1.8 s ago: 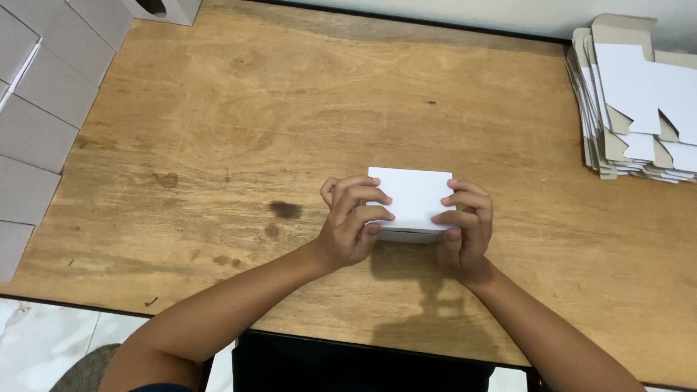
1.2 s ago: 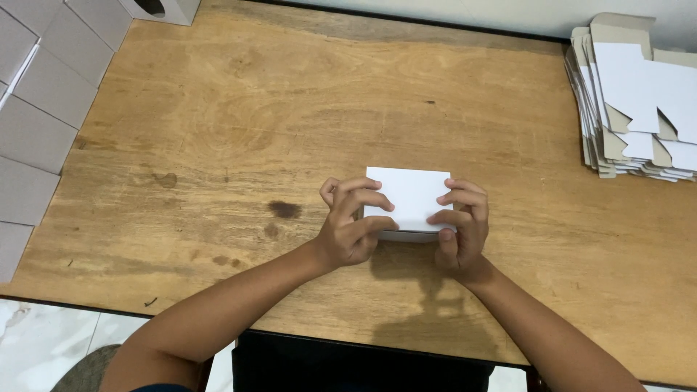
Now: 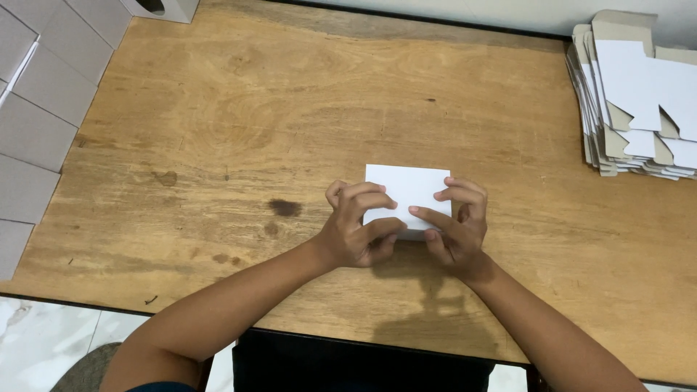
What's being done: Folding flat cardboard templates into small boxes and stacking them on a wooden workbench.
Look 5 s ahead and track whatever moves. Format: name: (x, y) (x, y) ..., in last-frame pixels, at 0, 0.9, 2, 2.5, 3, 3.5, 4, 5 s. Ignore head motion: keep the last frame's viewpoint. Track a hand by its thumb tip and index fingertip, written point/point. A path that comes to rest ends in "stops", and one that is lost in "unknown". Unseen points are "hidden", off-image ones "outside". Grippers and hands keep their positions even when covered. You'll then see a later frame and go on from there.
white folded box with oval window: (407, 201) (417, 180) (410, 182) (406, 180) (372, 137) (223, 3) outside outside
left hand: (395, 234)/(400, 223) (397, 211)/(379, 162) (365, 181)/(362, 139) (364, 180)/(358, 135) (317, 137)/(316, 98) (172, 9)/outside outside outside
right hand: (428, 232)/(411, 211) (455, 224)/(492, 172) (435, 202)/(453, 146) (427, 203)/(454, 142) (386, 162)/(408, 106) (231, 32)/outside (207, 11)/outside (212, 4)/outside

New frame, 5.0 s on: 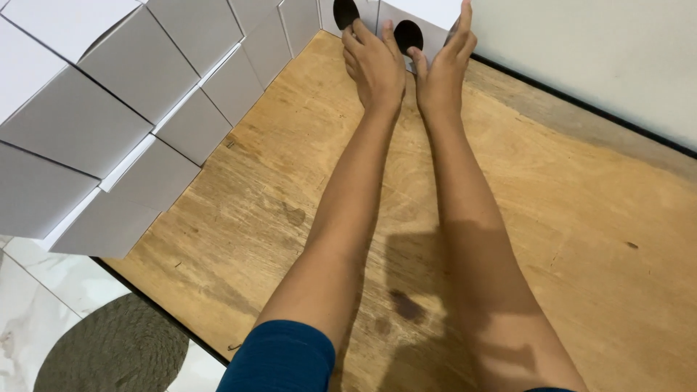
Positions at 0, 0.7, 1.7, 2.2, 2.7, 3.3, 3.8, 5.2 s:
white cardboard box template with open flaps: outside outside outside outside outside outside (678, 261) (689, 249)
left hand: (387, 23)/(357, 21) (512, 82)/(490, 55) outside outside outside outside (617, 301)/(653, 252) (628, 282)/(611, 240)
right hand: (415, 47)/(468, 3) (526, 85)/(592, 48) outside outside outside outside outside/(667, 307) outside

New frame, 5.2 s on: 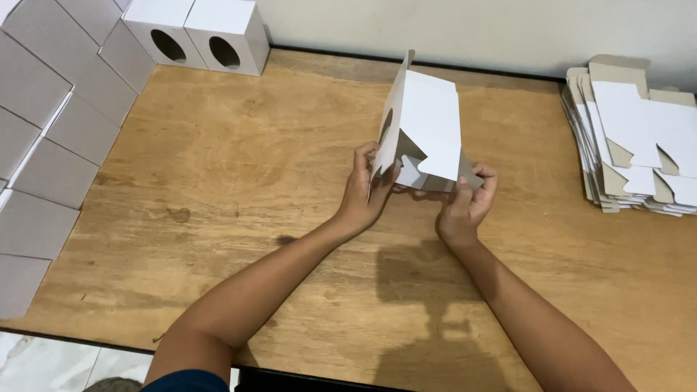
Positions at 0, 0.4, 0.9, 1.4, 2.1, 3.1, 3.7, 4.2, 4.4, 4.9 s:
white cardboard box template with open flaps: (423, 133) (399, 129) (405, 140) (421, 139) (419, 142) (408, 140) (412, 142) (427, 161) (429, 165) (427, 159)
left hand: (394, 167)/(382, 147) (385, 167)/(379, 144) (399, 176)/(399, 149) (399, 179)/(401, 163) (402, 182)/(401, 157) (403, 186)/(393, 136) (405, 189)/(397, 150) (415, 201)/(424, 178) (414, 204)/(427, 183) (412, 209)/(424, 183)
right hand: (466, 176)/(476, 170) (411, 175)/(408, 178) (416, 179)/(430, 156) (418, 195)/(408, 205) (403, 205)/(405, 207) (406, 192)/(431, 156) (410, 186)/(417, 172) (432, 177)/(440, 168) (433, 183)/(443, 170) (423, 201)/(444, 172)

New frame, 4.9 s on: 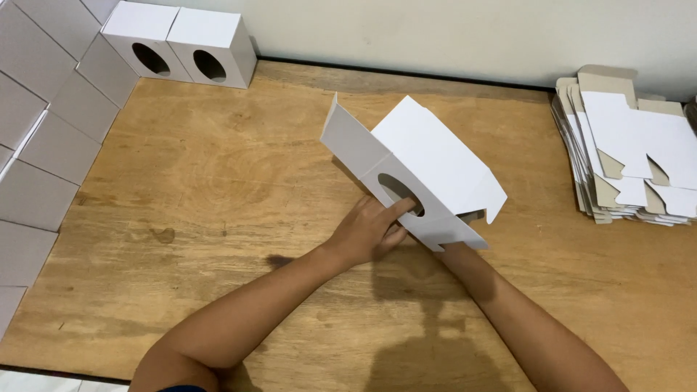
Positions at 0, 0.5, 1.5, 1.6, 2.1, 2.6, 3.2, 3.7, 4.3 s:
white cardboard box template with open flaps: (419, 174) (392, 150) (411, 143) (423, 140) (415, 147) (414, 144) (414, 145) (406, 140) (428, 150)
left hand: (405, 228)/(417, 200) (396, 199)/(363, 154) (392, 204)/(361, 159) (393, 202)/(361, 155) (372, 187)/(366, 152) (357, 179)/(361, 184) (379, 198)/(355, 151) (355, 174)/(365, 148) (387, 208)/(409, 178)
right hand: (417, 217)/(437, 186) (426, 193)/(452, 162) (445, 180)/(444, 176) (438, 178)/(443, 172) (431, 191)/(423, 194) (423, 220)/(454, 189) (415, 188)/(415, 182) (407, 194)/(408, 191) (451, 191)/(478, 195)

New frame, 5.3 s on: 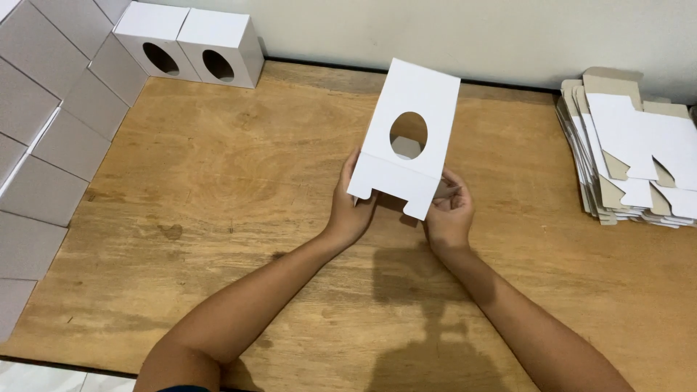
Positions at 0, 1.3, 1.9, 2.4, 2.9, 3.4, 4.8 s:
left hand: (378, 189)/(357, 144) (382, 184)/(405, 197) (395, 203)/(401, 191) (394, 203)/(403, 186) (401, 206)/(399, 185) (401, 202)/(406, 185) (384, 206)/(385, 191)
right hand: (408, 193)/(440, 169) (416, 188)/(414, 178) (414, 187)/(405, 213) (409, 187)/(404, 213) (407, 192)/(404, 216) (407, 194)/(402, 214) (440, 178)/(440, 174)

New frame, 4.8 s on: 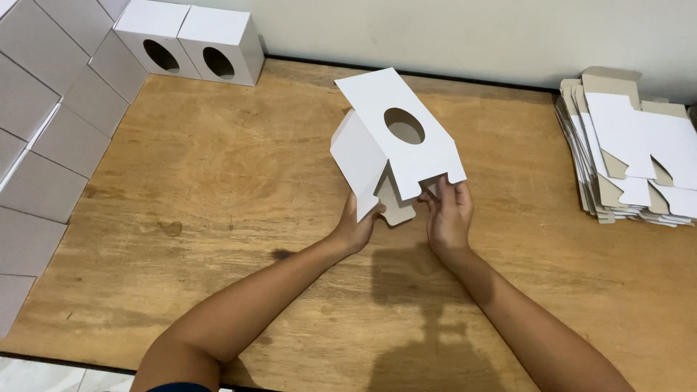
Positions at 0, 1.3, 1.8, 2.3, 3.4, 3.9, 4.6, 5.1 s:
white cardboard box template with open flaps: (396, 147) (410, 148) (412, 144) (406, 144) (406, 155) stops
left hand: (385, 203)/(385, 188) (374, 182)/(371, 161) (385, 205)/(374, 156) (399, 197)/(379, 161) (409, 200)/(366, 145) (404, 195)/(366, 146) (389, 191)/(369, 148) (393, 193)/(368, 147)
right hand: (441, 175)/(440, 172) (440, 177)/(435, 178) (442, 178)/(436, 180) (441, 178)/(434, 188) (405, 186)/(397, 204) (400, 184)/(395, 215) (401, 183)/(396, 213) (406, 188)/(398, 211)

